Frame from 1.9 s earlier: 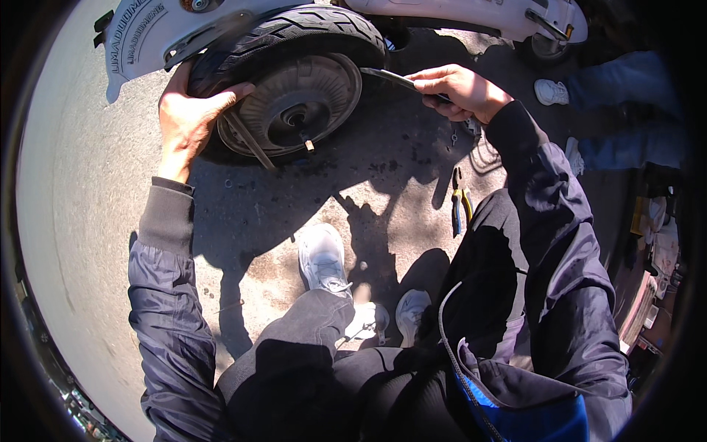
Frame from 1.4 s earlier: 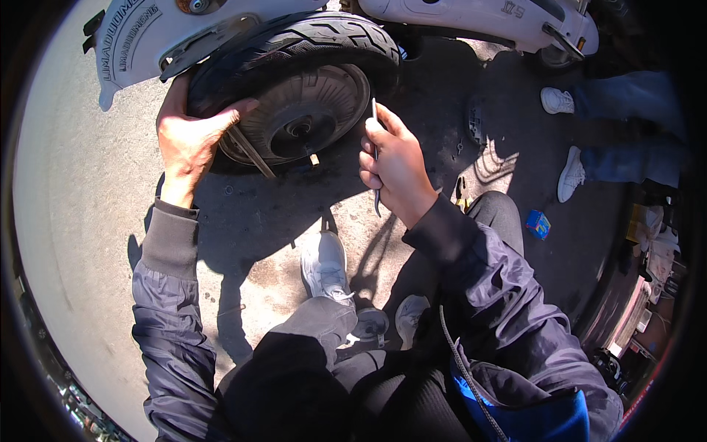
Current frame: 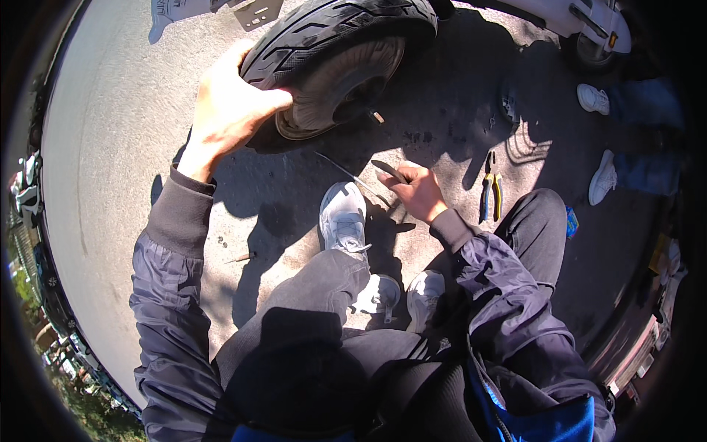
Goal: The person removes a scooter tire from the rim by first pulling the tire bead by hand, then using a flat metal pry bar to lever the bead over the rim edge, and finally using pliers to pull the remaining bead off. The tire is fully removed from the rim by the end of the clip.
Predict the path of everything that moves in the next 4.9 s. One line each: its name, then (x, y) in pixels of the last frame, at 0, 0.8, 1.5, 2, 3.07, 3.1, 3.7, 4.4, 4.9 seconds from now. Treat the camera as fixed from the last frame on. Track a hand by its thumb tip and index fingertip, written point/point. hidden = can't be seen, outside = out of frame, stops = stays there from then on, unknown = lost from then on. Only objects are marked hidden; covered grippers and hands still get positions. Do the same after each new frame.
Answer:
scooter wheel with black tire: (335, 69) (366, 63) (335, 96) (331, 85) (323, 66) (323, 66) (330, 71) (328, 81) (323, 84)
curved flat metal pry bar: (395, 175) (446, 135) (449, 144) (437, 108) (341, 102) (339, 102) (431, 99) (436, 121) (382, 81)
left hand: (287, 94)/(268, 52) (341, 99)/(310, 26) (324, 92)/(312, 38) (294, 79)/(290, 40) (306, 57)/(290, 18) (307, 55)/(291, 14) (284, 114)/(275, 62) (303, 73)/(291, 27) (290, 75)/(287, 32)
right hand: (382, 179)/(394, 188) (442, 166)/(448, 178) (470, 194)/(462, 148) (496, 159)/(460, 110) (339, 138)/(348, 136) (334, 136)/(343, 137) (404, 131)/(414, 144) (434, 160)/(436, 139) (422, 106)/(383, 72)

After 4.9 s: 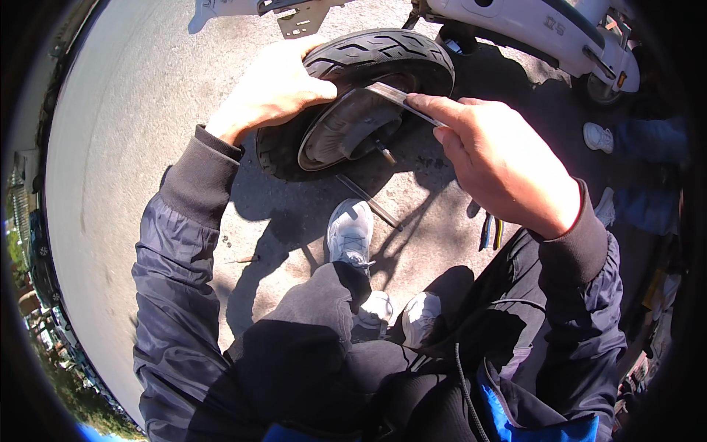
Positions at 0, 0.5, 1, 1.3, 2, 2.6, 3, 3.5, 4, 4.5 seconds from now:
scooter wheel with black tire: (356, 102) (347, 92) (352, 91) (381, 92) (378, 88) (371, 81) (366, 85) (376, 92) (365, 107) (357, 100)
curved flat metal pry bar: (414, 106) (373, 121) (361, 124) (373, 164) (447, 116) (404, 112) (387, 127) (409, 160) (432, 144) (467, 158)
left hand: (327, 88)/(329, 48) (318, 86)/(314, 33) (344, 84)/(333, 20) (379, 129)/(368, 41) (334, 105)/(330, 70) (330, 105)/(332, 60) (333, 119)/(331, 53) (342, 167)/(329, 95) (347, 131)/(337, 62) (321, 97)/(325, 42)
right hand: (446, 133)/(416, 98) (373, 151)/(378, 123) (342, 137)/(345, 153) (375, 144)/(383, 186) (491, 153)/(462, 105) (429, 141)/(416, 104) (377, 145)/(387, 147) (375, 172)/(396, 197) (423, 135)/(402, 147) (470, 184)/(464, 169)

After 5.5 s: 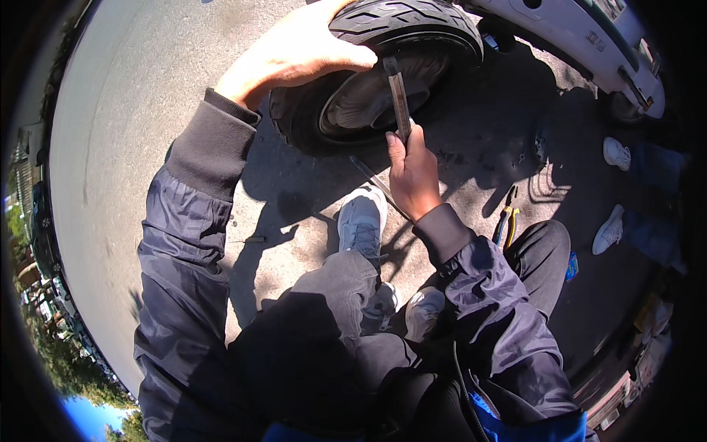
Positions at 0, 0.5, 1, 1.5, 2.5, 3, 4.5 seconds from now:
scooter wheel with black tire: (378, 73) (388, 77) (384, 78) (382, 71) (408, 98) (382, 100) (326, 155)
curved flat metal pry bar: (401, 108) (445, 146) (422, 147) (368, 114) (454, 207) stops
left hand: (362, 61)/outside (353, 118)/(343, 30) (333, 99)/(335, 32) (325, 94)/(324, 34) (353, 169)/(353, 85) (365, 126)/(357, 48) (248, 67)/(259, 65)
right hand: (389, 137)/(399, 142) (419, 151)/(424, 187) (464, 188)/(439, 143) (399, 153)/(399, 133) (490, 139)/(516, 110) (419, 146)/(446, 87) (451, 200)/(459, 199)

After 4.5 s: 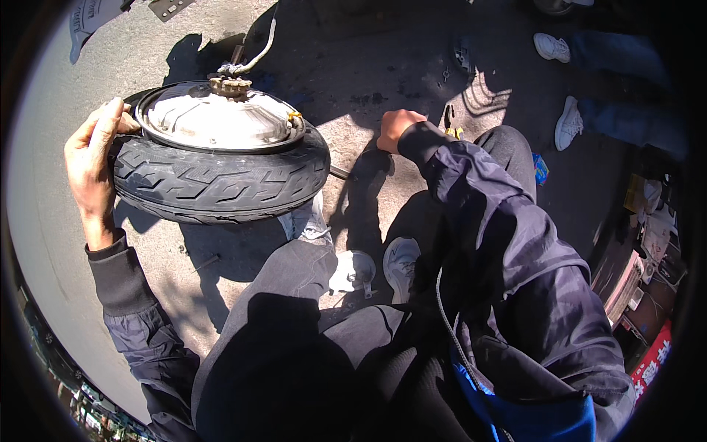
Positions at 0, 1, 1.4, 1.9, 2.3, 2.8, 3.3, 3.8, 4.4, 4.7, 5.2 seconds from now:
scooter wheel with black tire: (221, 155) (194, 139) (173, 132) (171, 119) (168, 104) (170, 114) (172, 135) (172, 142) (174, 139) (170, 137) (168, 146)
blue and yellow pliers: (452, 126) (393, 112) (395, 106) (327, 118) (294, 126) (286, 127) (288, 152) (268, 148) (266, 178) (260, 181) (254, 186)
left hand: (114, 109)/(127, 100) (131, 107)/(122, 125) (83, 112)/(64, 117) (167, 101)/(128, 79) (193, 120)/(158, 104) (196, 127)/(163, 110) (186, 150)/(171, 128) (123, 135)/(134, 109) (157, 183)/(152, 159) (149, 169)/(145, 147) (145, 189)/(126, 167)
right hand: (384, 144)/(394, 139) (400, 102)/(414, 124) (401, 102)/(403, 106) (345, 155)/(339, 143) (333, 164)/(322, 152) (330, 152)/(321, 148) (327, 185)/(320, 166) (330, 199)/(320, 184) (318, 217)/(307, 190) (300, 231)/(294, 221) (306, 250)/(286, 228)

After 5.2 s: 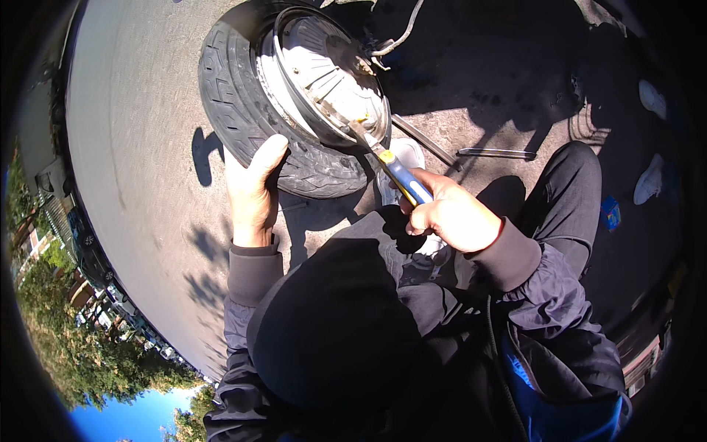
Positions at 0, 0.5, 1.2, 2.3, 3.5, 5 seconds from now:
scooter wheel with black tire: (294, 97) (314, 88) (309, 104) (338, 89) (326, 96) (340, 83)
blue and yellow pliers: (391, 164) (410, 161) (394, 189) (561, 127) (505, 126) (434, 72)
left hand: (269, 136)/(244, 109) (277, 163)/(335, 79) (279, 180)/(298, 101) (341, 156)/(312, 79) (306, 164)/(303, 89) (316, 137)/(314, 62)
right hand: (414, 229)/(398, 203) (430, 219)/(419, 202) (398, 227)/(375, 204) (546, 163)/(524, 109) (501, 150)/(510, 135) (479, 94)/(464, 68)

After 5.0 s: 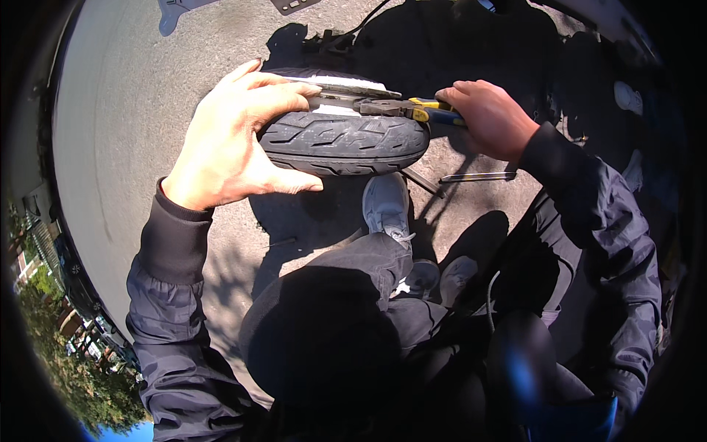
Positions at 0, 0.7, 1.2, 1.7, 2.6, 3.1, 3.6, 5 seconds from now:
scooter wheel with black tire: (327, 124) (329, 115) (333, 107) (327, 129) (416, 160) (413, 162) (372, 155) (368, 162)
blue and yellow pliers: (418, 109) (413, 104) (557, 128) (552, 131) (542, 138) stops
left hand: (307, 179)/(304, 105) (286, 171)/(283, 97) (288, 161)/(282, 86) (283, 192)/(271, 128) (344, 226)/(356, 144) (399, 130)/(376, 123) (317, 118)/(307, 116) (299, 126)/(294, 125)
right hand: (459, 124)/(444, 99) (457, 127)/(457, 103) (551, 135)/(551, 144) (497, 137)/(514, 91) (488, 181)/(500, 135) (478, 190)/(485, 147) (447, 189)/(463, 132) (448, 173)/(463, 131)

